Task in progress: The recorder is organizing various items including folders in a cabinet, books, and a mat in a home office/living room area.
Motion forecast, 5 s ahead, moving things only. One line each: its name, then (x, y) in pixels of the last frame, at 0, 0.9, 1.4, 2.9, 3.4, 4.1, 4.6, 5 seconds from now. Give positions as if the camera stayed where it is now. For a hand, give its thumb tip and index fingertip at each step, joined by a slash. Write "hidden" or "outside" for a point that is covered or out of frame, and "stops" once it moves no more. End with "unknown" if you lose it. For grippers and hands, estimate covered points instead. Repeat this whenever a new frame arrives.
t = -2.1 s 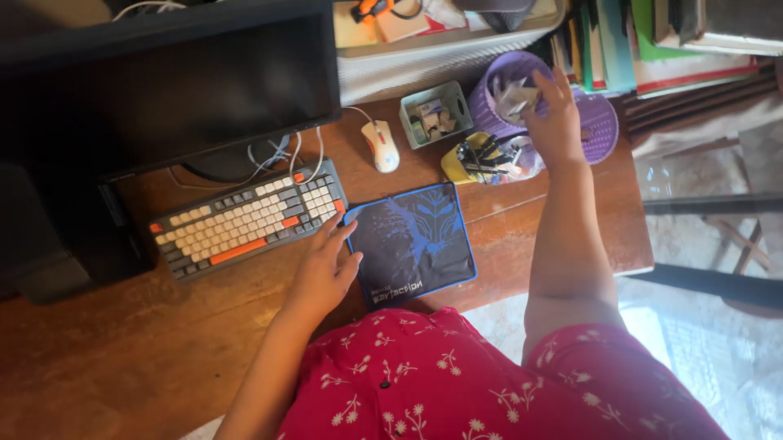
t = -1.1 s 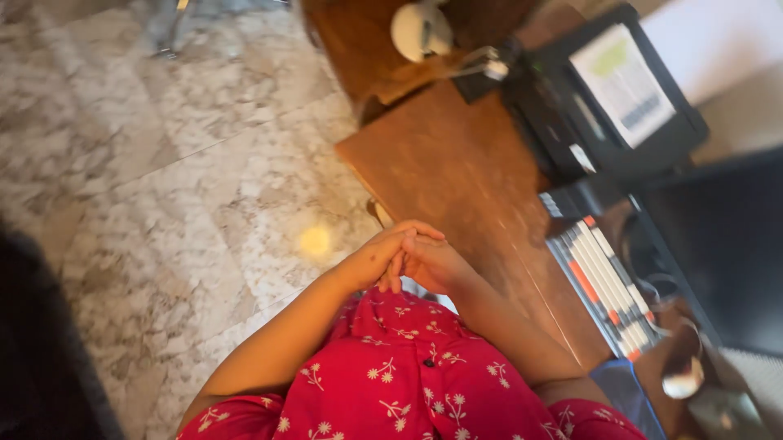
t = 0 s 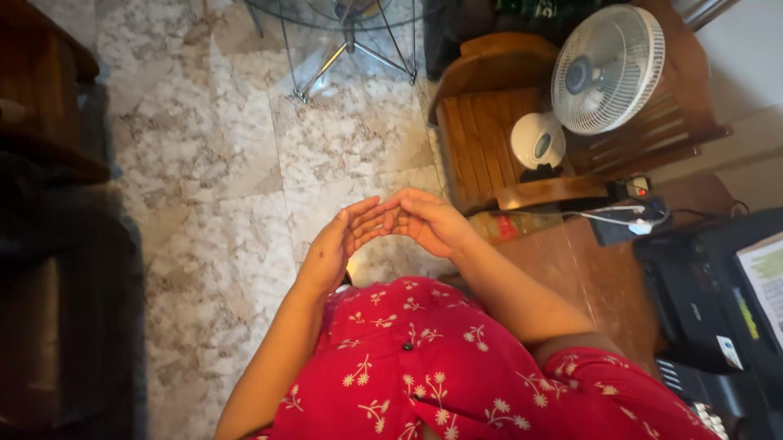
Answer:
green patterned mat: (532, 7) (532, 7) (532, 7) outside (405, 24) (340, 82) (246, 145) (245, 120)
left hand: (344, 209)/(379, 201) outside outside outside outside outside (146, 31)/(107, 31) (40, 109)/(13, 114)
right hand: (406, 201)/(388, 208) outside outside outside outside (422, 140)/(418, 140) (421, 107)/(415, 103) (411, 44)/(422, 37)

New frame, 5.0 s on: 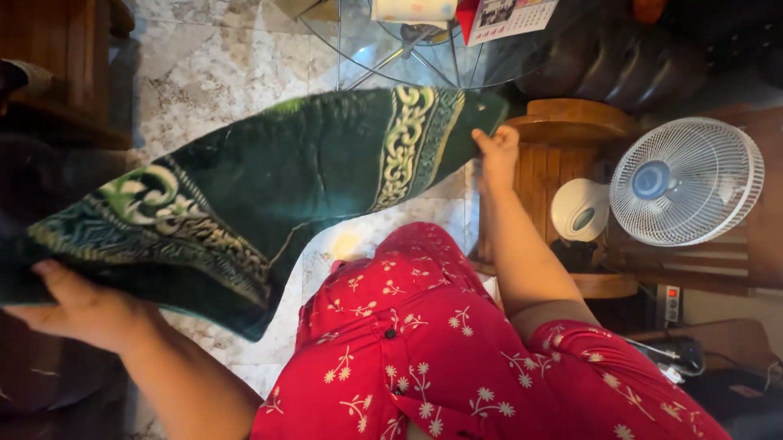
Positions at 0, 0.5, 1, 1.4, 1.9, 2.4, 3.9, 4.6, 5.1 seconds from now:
green patterned mat: (275, 183) (280, 182) (289, 180) (321, 178) (312, 176) (254, 196) outside outside outside
left hand: (42, 261)/(12, 255) (146, 241)/(129, 230) (151, 257)/(127, 250) (191, 250)/(171, 246) (209, 276)/(192, 273) (155, 330)/(140, 327) outside/(15, 408) outside unknown
right hand: (476, 134)/(490, 128) (412, 176)/(404, 160) (430, 137)/(425, 127) (463, 104)/(458, 99) (452, 93)/(443, 91) (310, 108)/(295, 106) outside outside outside

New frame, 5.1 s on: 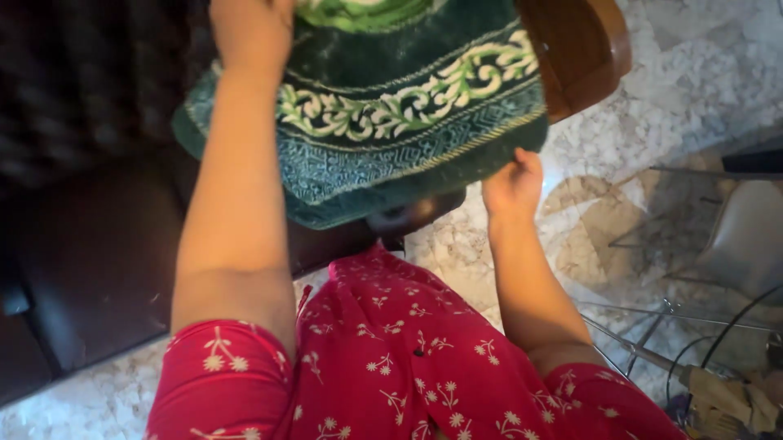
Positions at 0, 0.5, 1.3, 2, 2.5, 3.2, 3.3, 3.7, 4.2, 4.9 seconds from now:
green patterned mat: (379, 104) (377, 109) (406, 103) (406, 103) (406, 103) hidden hidden hidden hidden hidden
right hand: (517, 153)/(513, 129) (430, 139)/(443, 102) (298, 151)/(296, 136) outside outside outside outside outside outside outside

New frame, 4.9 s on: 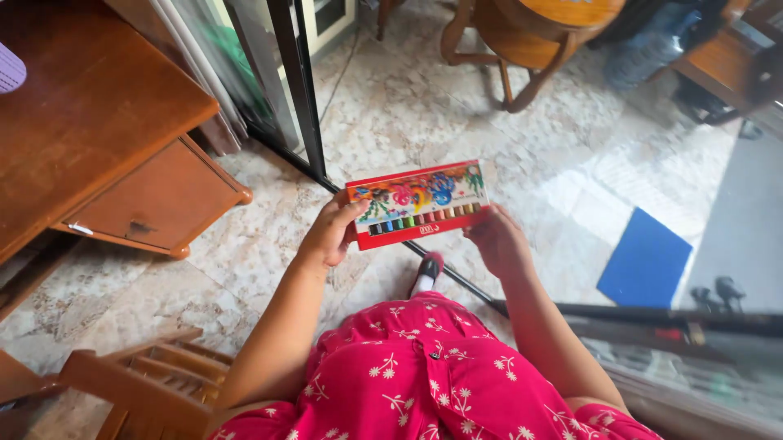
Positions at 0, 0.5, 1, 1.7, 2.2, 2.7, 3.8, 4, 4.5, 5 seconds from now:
red oil pastel box: (417, 204) (441, 57) outside outside outside outside outside outside outside outside
cream-framed glass cabinet door with lock: (330, 22) (330, 22) (330, 22) (330, 22) outside outside outside outside outside outside
left hand: (364, 203)/(370, 190) (391, 72)/(392, 70) outside outside outside outside outside outside outside outside
right hand: (493, 210)/(479, 204) (497, 50)/(483, 52) outside outside outside outside outside outside outside outside

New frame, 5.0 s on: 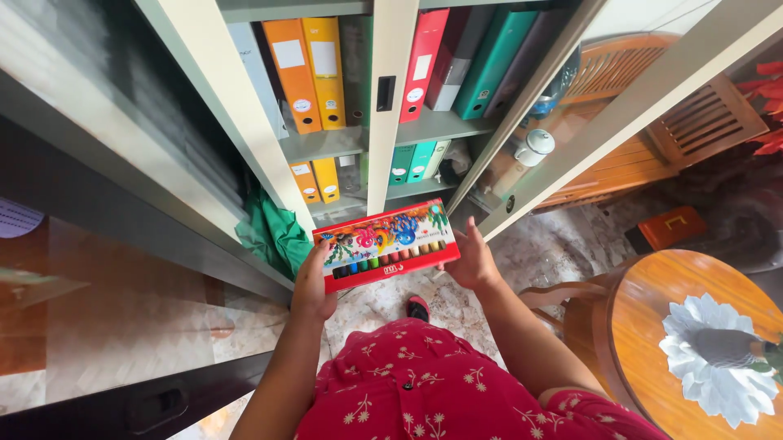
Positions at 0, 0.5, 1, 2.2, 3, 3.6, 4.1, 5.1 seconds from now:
red oil pastel box: (387, 246) (459, 106) outside hidden hidden hidden hidden hidden
cream-framed glass cabinet door with lock: (587, 122) (587, 122) (587, 122) (589, 139) (504, 92) (491, 73) (500, 60) (489, 58)
small metal cabinet keys: hidden hidden hidden hidden (441, 173) (434, 141) (430, 136) (422, 127)
left hand: (322, 245)/(334, 238) (316, 230)/(338, 212) (316, 227)/(329, 211) (348, 233)/(364, 219) (347, 207)/(363, 194) (411, 99)/(424, 98) (407, 81)/(427, 95) (396, 62)/(419, 75)
right hand: (471, 219)/(438, 227) (522, 129)/(505, 113) outside (500, 250)/(512, 238) (435, 180)/(441, 177) (424, 146)/(428, 140) (425, 136)/(426, 136) (411, 128)/(418, 129)

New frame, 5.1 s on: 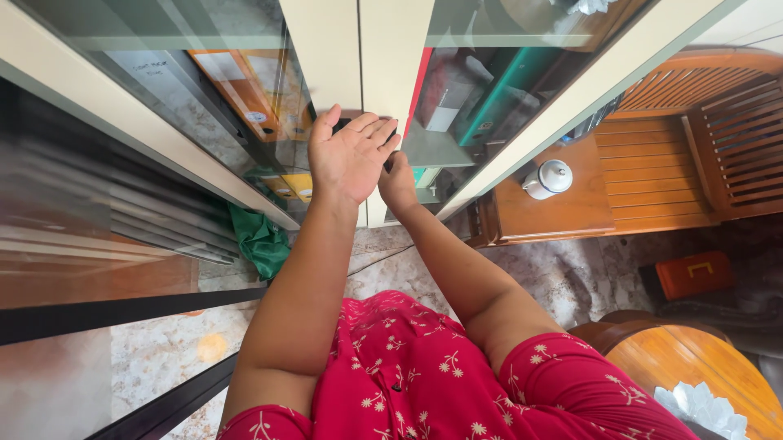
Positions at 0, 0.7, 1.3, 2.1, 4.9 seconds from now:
cream-framed glass cabinet door with lock: (477, 98) (475, 107) (471, 113) (489, 175) (720, 170)
left hand: (333, 108)/(377, 114) (329, 111)/(380, 117) (326, 149)/(351, 134) (254, 247)/(280, 218) outside
right hand: (375, 162)/(386, 161) (377, 165)/(388, 162) (393, 153)/(397, 138) (427, 236)/(433, 226) unknown

